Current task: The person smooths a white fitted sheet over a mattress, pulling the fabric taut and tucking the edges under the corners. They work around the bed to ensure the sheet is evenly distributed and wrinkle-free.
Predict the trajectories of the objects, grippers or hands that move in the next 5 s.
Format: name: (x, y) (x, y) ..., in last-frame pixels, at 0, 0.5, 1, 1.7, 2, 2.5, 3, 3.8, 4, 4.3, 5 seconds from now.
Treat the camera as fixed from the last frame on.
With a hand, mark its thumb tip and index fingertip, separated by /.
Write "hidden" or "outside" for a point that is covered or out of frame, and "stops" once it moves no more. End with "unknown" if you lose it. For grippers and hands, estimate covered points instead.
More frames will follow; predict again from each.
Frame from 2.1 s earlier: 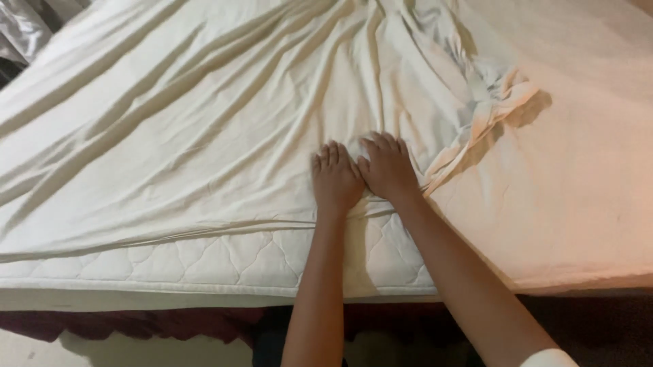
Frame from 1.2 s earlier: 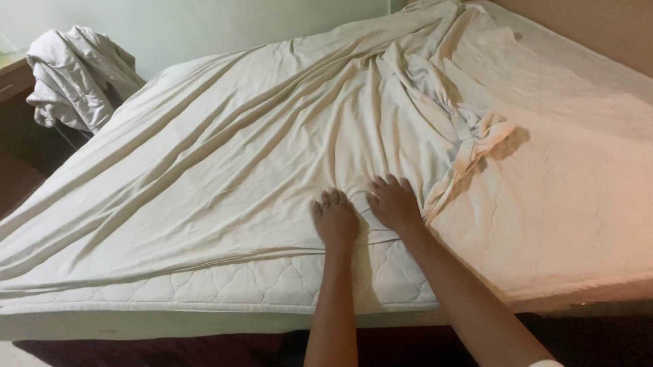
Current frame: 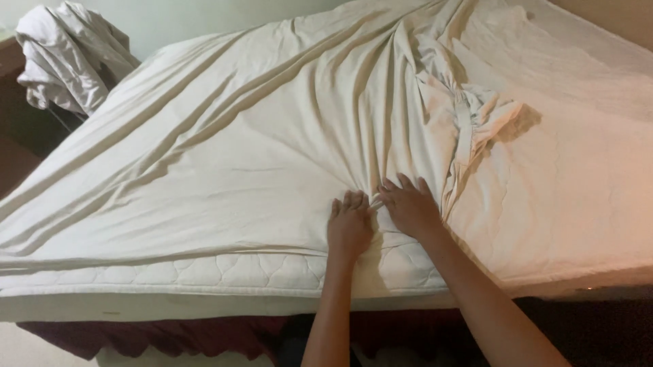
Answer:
white fitted sheet: (294, 127) (297, 131) (294, 126) (277, 128) (264, 123) (264, 138) (272, 136) (282, 141) (288, 141) (293, 144) (287, 141)
left hand: (368, 209)/(364, 196) (368, 204)/(347, 182) (361, 211)/(356, 196) (307, 221)/(288, 201) (293, 216)/(283, 202) (293, 239)/(283, 223) (280, 236)/(266, 222) (290, 268)/(283, 253) (292, 265)/(281, 250) (257, 257)/(245, 242) (239, 274)/(232, 264)
right hand: (383, 198)/(380, 189) (390, 207)/(388, 184) (394, 206)/(388, 194) (331, 227)/(328, 197) (324, 217)/(322, 205) (327, 238)/(326, 224) (313, 235)/(306, 213) (326, 251)/(323, 249) (327, 253)/(324, 244) (307, 257)/(314, 231) (287, 288)/(282, 274)

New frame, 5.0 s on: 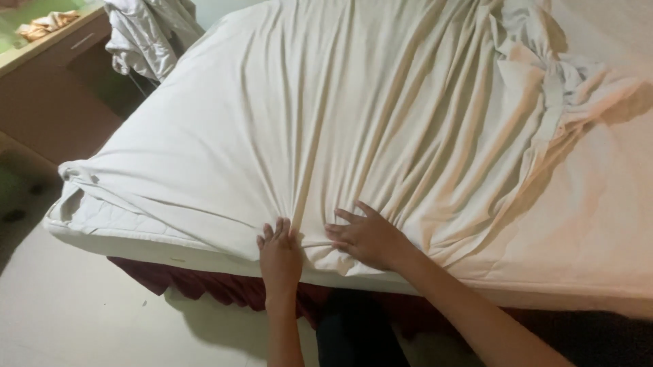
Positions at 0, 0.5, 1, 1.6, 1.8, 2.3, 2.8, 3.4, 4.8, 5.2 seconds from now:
white fitted sheet: (342, 107) (355, 112) (340, 110) (332, 100) (328, 96) (322, 109) (320, 105) (313, 117) (362, 103) (362, 100)
left hand: (292, 230)/(286, 220) (374, 218)/(357, 202) (393, 215)/(390, 201) (454, 196)/(437, 170) (447, 187)/(438, 169) (442, 218)/(442, 200) (493, 200)/(465, 169) (483, 210)/(479, 197) (541, 210)/(535, 187) (556, 182)/(524, 150)
right hand: (336, 245)/(330, 232) (405, 204)/(403, 189) (415, 199)/(409, 192) (464, 186)/(465, 164) (466, 176)/(459, 171) (470, 201)/(465, 198) (511, 165)/(498, 148) (533, 186)/(508, 170) (554, 189)/(547, 183) (545, 155)/(571, 126)

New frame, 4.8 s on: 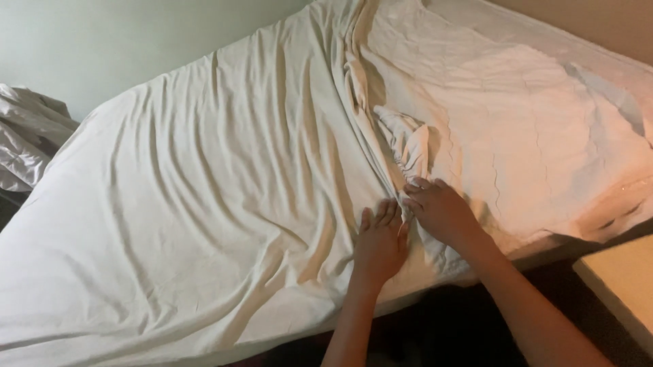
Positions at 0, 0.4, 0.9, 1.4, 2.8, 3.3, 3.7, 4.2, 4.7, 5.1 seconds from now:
white fitted sheet: (225, 178) (226, 175) (219, 181) (219, 180) (225, 176) (246, 177) (237, 171) (232, 175) (224, 182) (220, 176)
left hand: (406, 226)/(398, 206) (409, 197)/(380, 177) (422, 226)/(418, 204) (416, 203)/(407, 188) (429, 232)/(406, 199) (471, 259)/(480, 238) (465, 255)/(465, 229) (392, 223)/(379, 200) (389, 243)/(386, 228) (402, 209)/(388, 192)
right hand: (412, 203)/(407, 198) (397, 175)/(406, 147) (433, 205)/(430, 193) (415, 173)/(422, 153) (422, 206)/(425, 187) (453, 194)/(461, 191) (450, 200)/(456, 191) (394, 203)/(400, 183) (403, 212)/(399, 201) (418, 169)/(414, 156)

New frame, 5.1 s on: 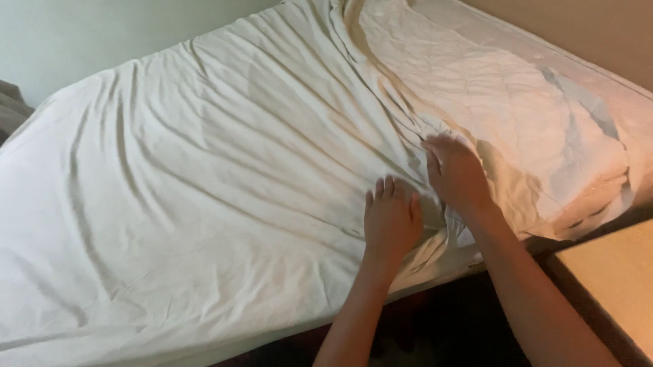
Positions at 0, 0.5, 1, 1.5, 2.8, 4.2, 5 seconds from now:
white fitted sheet: (230, 161) (241, 145) (254, 122) (260, 130) (268, 142) (225, 165) (244, 159)
left hand: (414, 194)/(397, 180) (425, 170)/(410, 153) (443, 131)/(415, 120) (462, 128)/(448, 113) (524, 219)/(523, 192) (332, 267)/(336, 246) (345, 250)/(318, 220)
right hand: (429, 156)/(424, 144) (437, 144)/(449, 127) (450, 154)/(456, 132) (475, 152)/(472, 143) (502, 162)/(509, 153) (373, 259)/(358, 243) (358, 244)/(352, 215)

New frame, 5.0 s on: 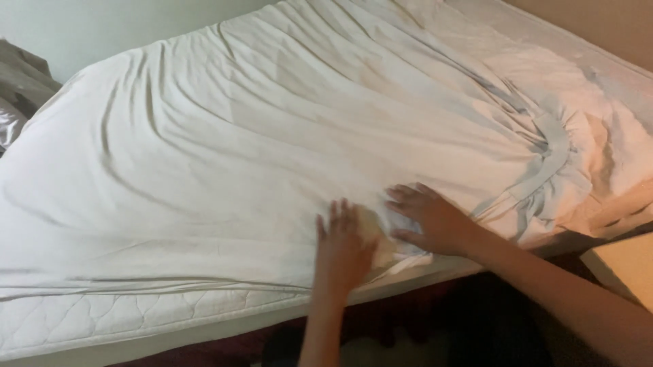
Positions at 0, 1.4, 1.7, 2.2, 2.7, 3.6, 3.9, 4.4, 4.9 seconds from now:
white fitted sheet: (281, 138) (256, 139) (241, 130) (216, 137) (202, 145) (220, 142) (211, 143) (213, 140) (214, 155)
left hand: (382, 237)/(354, 205) (271, 263)/(257, 240) (264, 263)/(261, 245) (259, 275)/(266, 258) (258, 305)/(257, 283) (204, 276)/(194, 258) (201, 292)/(191, 263) (160, 274)/(126, 268) (145, 300)/(136, 290)
right hand: (395, 232)/(388, 201) (286, 264)/(282, 230) (285, 264)/(275, 243) (288, 273)/(273, 255) (280, 288)/(267, 277) (230, 274)/(227, 257) (222, 285)/(219, 266) (181, 300)/(181, 267) (188, 306)/(182, 289)

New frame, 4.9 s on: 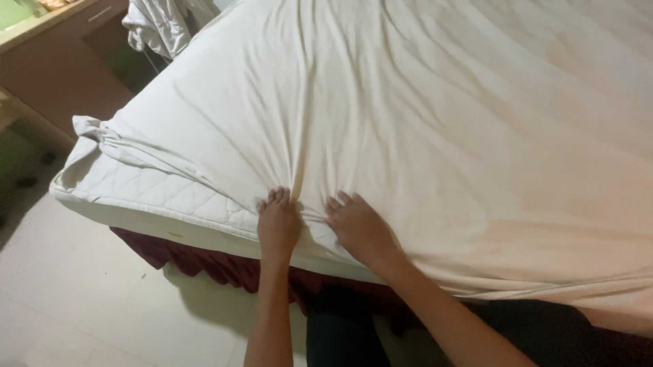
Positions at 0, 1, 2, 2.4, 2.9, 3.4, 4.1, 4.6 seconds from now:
white fitted sheet: (403, 97) (443, 107) (405, 79) (360, 89) (332, 103) (321, 118) (358, 125) (298, 167)
left hand: (292, 202)/(286, 190) (344, 199)/(334, 185) (274, 180)/(251, 165) (255, 171)/(238, 162) (249, 187)/(242, 180) (253, 189)/(242, 179) (265, 190)/(234, 185) (270, 207)/(264, 195)
right hand: (331, 223)/(329, 207) (367, 213)/(368, 197) (306, 216)/(311, 192) (284, 199)/(289, 183) (274, 220)/(270, 207) (277, 222)/(273, 205) (305, 215)/(296, 199) (298, 213)/(300, 198)

